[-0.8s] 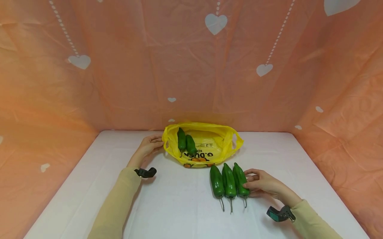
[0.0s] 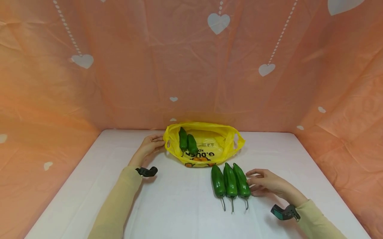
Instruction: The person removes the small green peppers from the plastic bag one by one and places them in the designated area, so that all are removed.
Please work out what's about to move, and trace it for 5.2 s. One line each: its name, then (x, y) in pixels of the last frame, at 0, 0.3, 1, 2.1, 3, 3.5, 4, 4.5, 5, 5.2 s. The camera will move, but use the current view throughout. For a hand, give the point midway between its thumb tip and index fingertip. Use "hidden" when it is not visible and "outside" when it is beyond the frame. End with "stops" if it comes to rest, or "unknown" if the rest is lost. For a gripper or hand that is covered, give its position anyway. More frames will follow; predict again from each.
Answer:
right hand: (244, 178) (247, 171) (243, 154) (220, 140) (203, 140) (199, 142) (195, 144) (193, 144) (191, 145) (190, 146)

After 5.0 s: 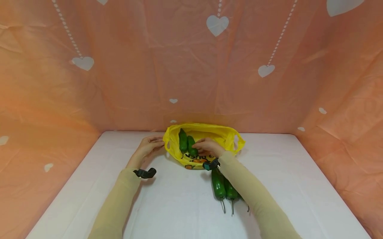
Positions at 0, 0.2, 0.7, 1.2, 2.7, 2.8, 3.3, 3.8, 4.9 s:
small green pepper: (192, 146) (192, 147) (192, 147) (192, 146) (194, 142) (195, 141) (201, 142) (211, 143) (241, 163)
right hand: (191, 146) (190, 148) (190, 146) (191, 145) (193, 142) (194, 142) (201, 143) (211, 143) (241, 163)

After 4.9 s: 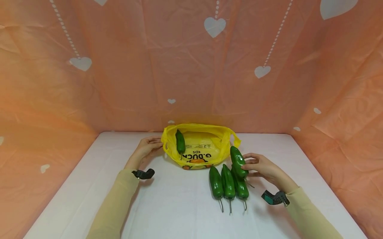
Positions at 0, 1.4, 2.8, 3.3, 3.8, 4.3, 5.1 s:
small green pepper: (238, 162) (250, 177) (251, 181) stops
right hand: (238, 163) (250, 179) (253, 180) (255, 176) (253, 178) (257, 170) (238, 143)

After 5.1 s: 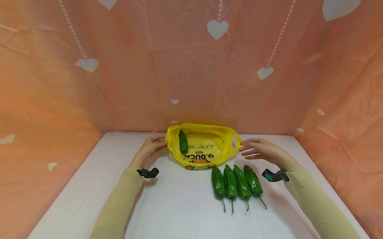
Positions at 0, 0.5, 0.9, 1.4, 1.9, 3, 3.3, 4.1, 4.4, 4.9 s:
right hand: (240, 144) (213, 140) (203, 136) (192, 137) (188, 140) (182, 144) (182, 144) (181, 148) (182, 145) (186, 146)

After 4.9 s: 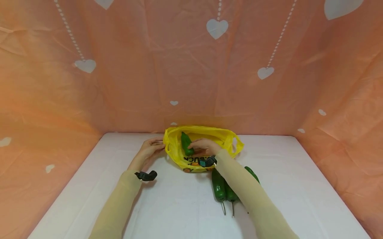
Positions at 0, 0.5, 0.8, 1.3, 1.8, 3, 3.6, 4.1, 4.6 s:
small green pepper: (187, 144) (197, 143) (203, 144) (214, 147) (231, 152) (265, 168) (267, 177) stops
right hand: (186, 147) (197, 146) (204, 146) (215, 149) (233, 154) (265, 171) (267, 180) stops

